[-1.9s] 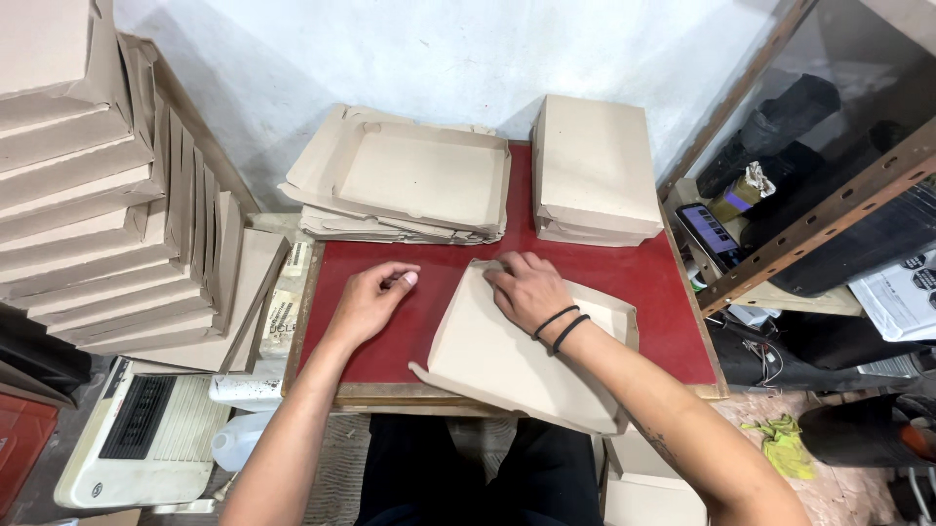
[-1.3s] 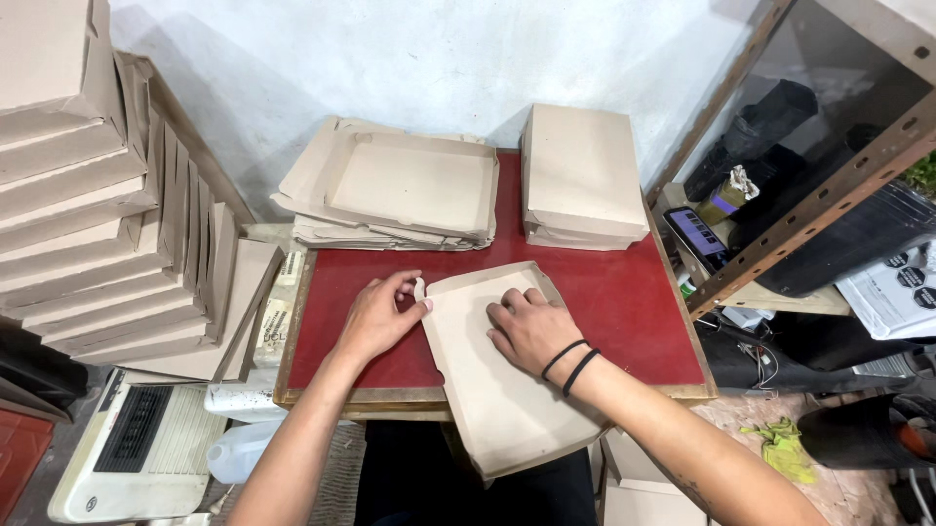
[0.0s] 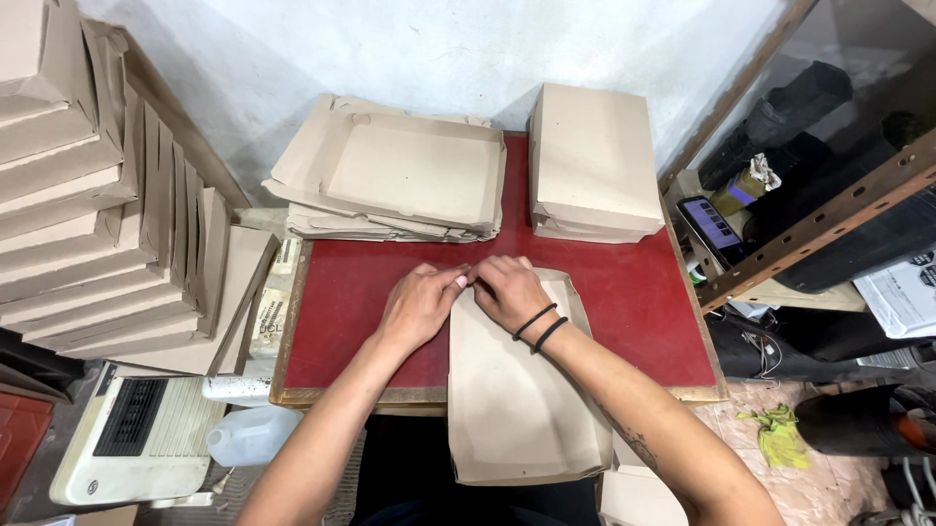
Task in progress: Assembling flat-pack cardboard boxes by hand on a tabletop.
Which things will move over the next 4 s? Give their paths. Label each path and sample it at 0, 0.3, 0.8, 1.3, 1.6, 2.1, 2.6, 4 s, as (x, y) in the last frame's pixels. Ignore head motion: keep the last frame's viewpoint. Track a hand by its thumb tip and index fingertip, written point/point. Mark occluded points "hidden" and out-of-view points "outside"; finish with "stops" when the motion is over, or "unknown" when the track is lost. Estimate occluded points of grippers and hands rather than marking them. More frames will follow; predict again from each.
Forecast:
cardboard box base tray: (524, 377) (523, 378) (533, 368) (571, 340) (574, 337) (587, 365) (587, 365) (604, 390)
cardboard box lid: (414, 168) (414, 168) (414, 168) (420, 167) (423, 167) (461, 144) (613, 287) (644, 359)
left hand: (459, 284)/(469, 274) (455, 284)/(464, 263) (454, 296)/(467, 271) (455, 234)/(457, 216) (448, 219)/(451, 216) (507, 280)/(524, 283) (656, 355)/(643, 362) (592, 440)/(605, 438)
right hand: (476, 288)/(473, 282) (479, 284)/(474, 279) (496, 312)/(498, 298) (550, 308)/(548, 288) (549, 307)/(547, 285) (674, 273)/(618, 178) (664, 368)/(692, 290) (682, 385)/(658, 361)

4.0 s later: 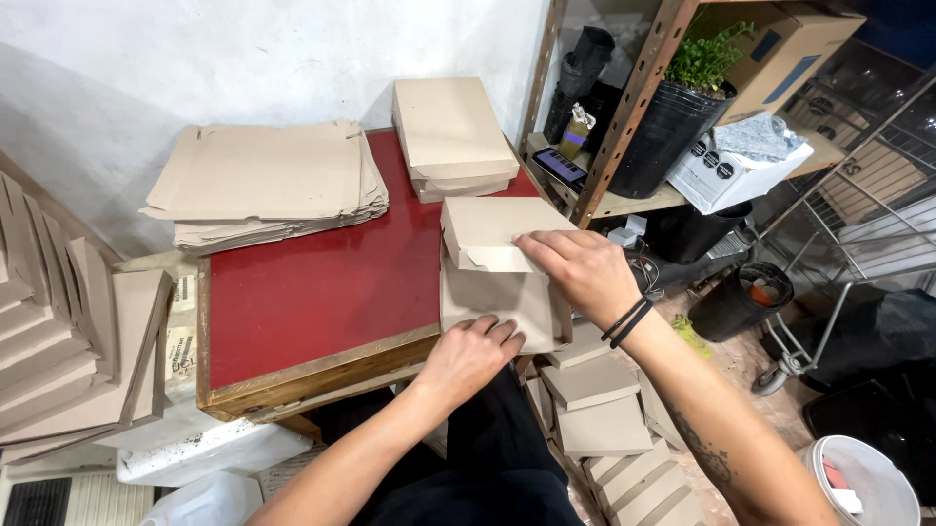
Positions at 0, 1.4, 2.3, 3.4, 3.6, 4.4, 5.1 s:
cardboard box lid: (505, 234) (524, 251) (516, 252) (508, 250) stops
left hand: (506, 342)/(516, 338) (487, 339)/(485, 335) (488, 338)/(475, 340) (449, 329)/(438, 312) (446, 326)/(439, 316) (445, 330)/(435, 295) (441, 323)/(426, 289)
right hand: (541, 250)/(521, 241) (577, 328)/(541, 291) (569, 344)/(530, 307) (526, 340)/(509, 310) (521, 338)/(509, 311) stops

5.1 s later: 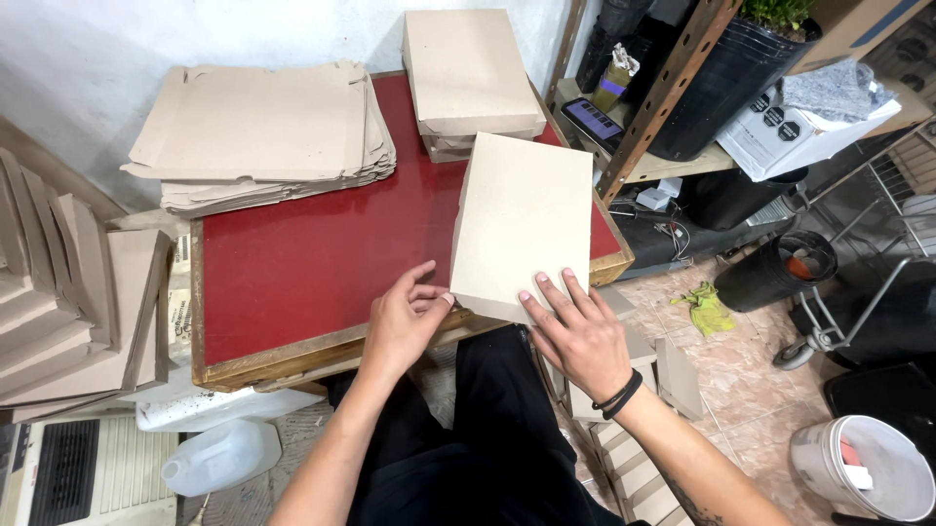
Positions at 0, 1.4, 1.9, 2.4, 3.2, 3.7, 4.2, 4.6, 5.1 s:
cardboard box lid: (522, 224) (520, 237) (514, 229) (474, 228) (453, 236) stops
left hand: (447, 302)/(432, 262) (469, 272)/(465, 218) (489, 241)/(467, 196) (538, 274)/(499, 209) (512, 264)/(495, 222) (501, 271)/(498, 231) (491, 290)/(499, 242) (502, 289)/(507, 236) (513, 288)/(515, 236)
right hand: (530, 324)/(517, 296) (578, 251)/(594, 220) (570, 246)/(589, 216) (540, 292)/(537, 264) (516, 312)/(512, 281) (517, 307)/(513, 283) (563, 260)/(568, 249) (558, 262)/(566, 257) (557, 265)/(558, 261)

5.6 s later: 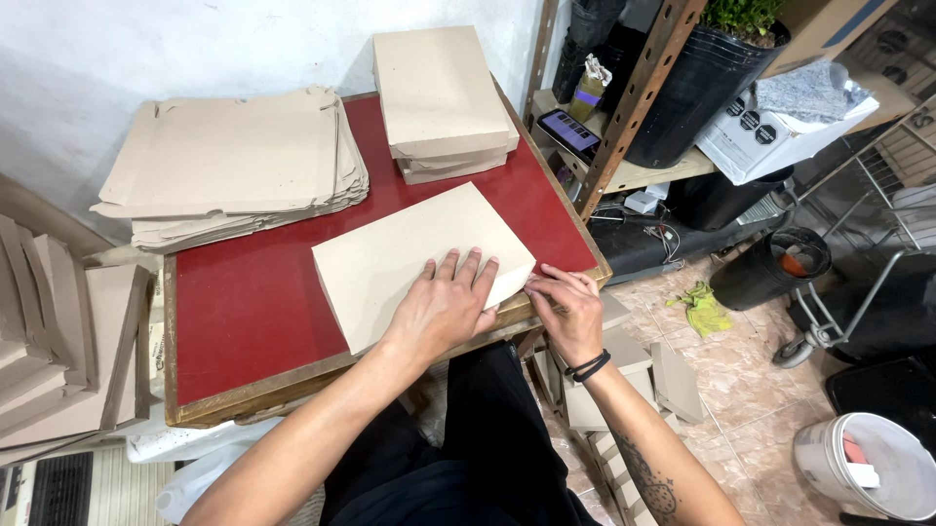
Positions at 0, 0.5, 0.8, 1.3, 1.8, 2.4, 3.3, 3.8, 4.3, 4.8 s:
cardboard box lid: (421, 263) (410, 257) (396, 276) (371, 304) (375, 308) (388, 306) (409, 296) (409, 288) (405, 298) (409, 326)
left hand: (499, 308)/(491, 261) (502, 310)/(505, 268) (481, 354)/(484, 311) (439, 396)/(427, 358) (426, 400)/(385, 403) (393, 403)/(387, 400) (400, 394)/(384, 383) (396, 376)/(375, 367) (386, 377)/(361, 359) (364, 372)/(337, 341)
right hand: (531, 288)/(526, 285) (514, 313)/(507, 311) (500, 324)/(493, 307) (451, 371)/(441, 354) (423, 398)/(414, 377) (410, 402)/(395, 393) (410, 400)/(399, 394) (412, 394)/(400, 388) (474, 340)/(450, 335) (475, 366)/(457, 353)

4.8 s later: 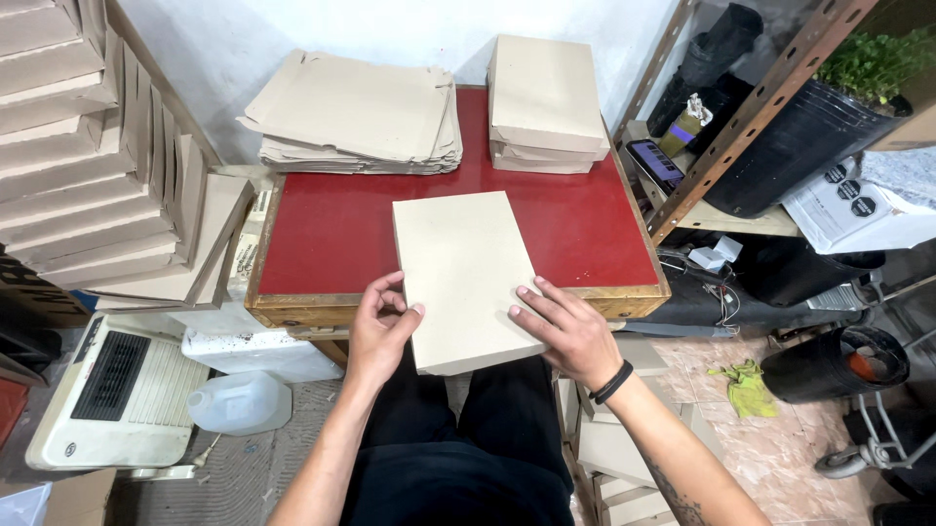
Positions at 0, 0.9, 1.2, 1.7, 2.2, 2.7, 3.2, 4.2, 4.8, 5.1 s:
cardboard box lid: (468, 279) (526, 127) (556, 71) (548, 59) stops
left hand: (415, 311)/(399, 278) (463, 169)/(459, 147) (504, 114)/(503, 88) (509, 98)/(510, 79) (535, 124)/(516, 72) (530, 118)/(515, 73) (449, 144)/(446, 111) (388, 153)/(380, 145) (390, 153)/(379, 145) (390, 140)/(379, 147)
right hand: (520, 330)/(507, 311) (575, 211)/(554, 183) (606, 149)/(590, 119) (580, 132)/(581, 95) (588, 122)/(604, 81) (581, 128)/(618, 83) (584, 164)/(627, 120) (432, 187)/(426, 179) stops

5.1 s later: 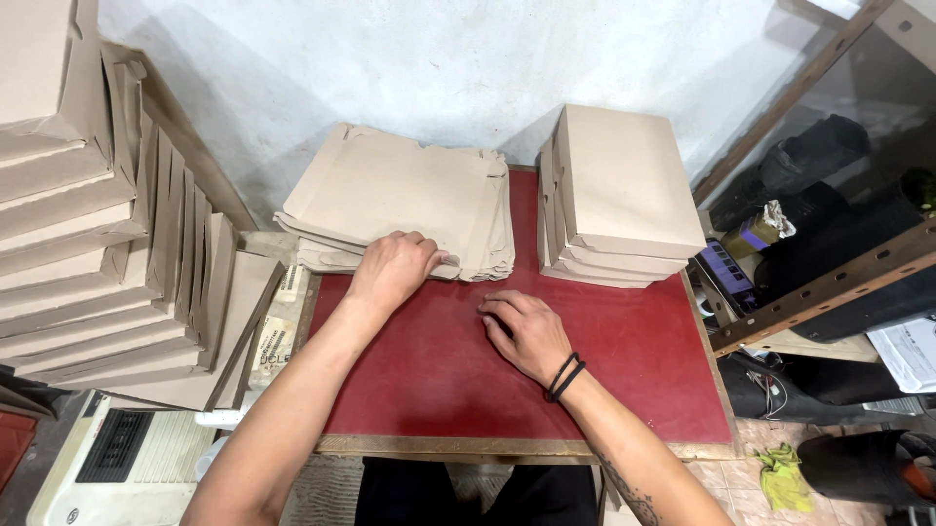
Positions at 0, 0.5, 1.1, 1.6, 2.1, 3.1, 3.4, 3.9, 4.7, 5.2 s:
flat die-cut cardboard blank: (395, 196) (393, 193) (417, 249) (483, 363) (526, 381) (556, 394) (555, 395) (555, 394) (553, 396) (569, 405)
left hand: (441, 256)/(427, 257) (405, 254)/(412, 261) (476, 302)/(466, 293) (504, 447)/(508, 417) (442, 356)/(430, 307) (463, 325)/(470, 305) (466, 314)/(475, 305) (471, 308)/(476, 302) (469, 321)/(474, 304) (451, 354)/(439, 338)
right hand: (487, 318)/(481, 309) (490, 317)/(485, 311) (558, 278)/(546, 269) (575, 327)/(583, 298) (608, 355)/(611, 330) (509, 319)/(503, 305) (509, 318)/(501, 312) (508, 316)/(500, 311) (511, 315)/(505, 303) (527, 345)/(533, 342)

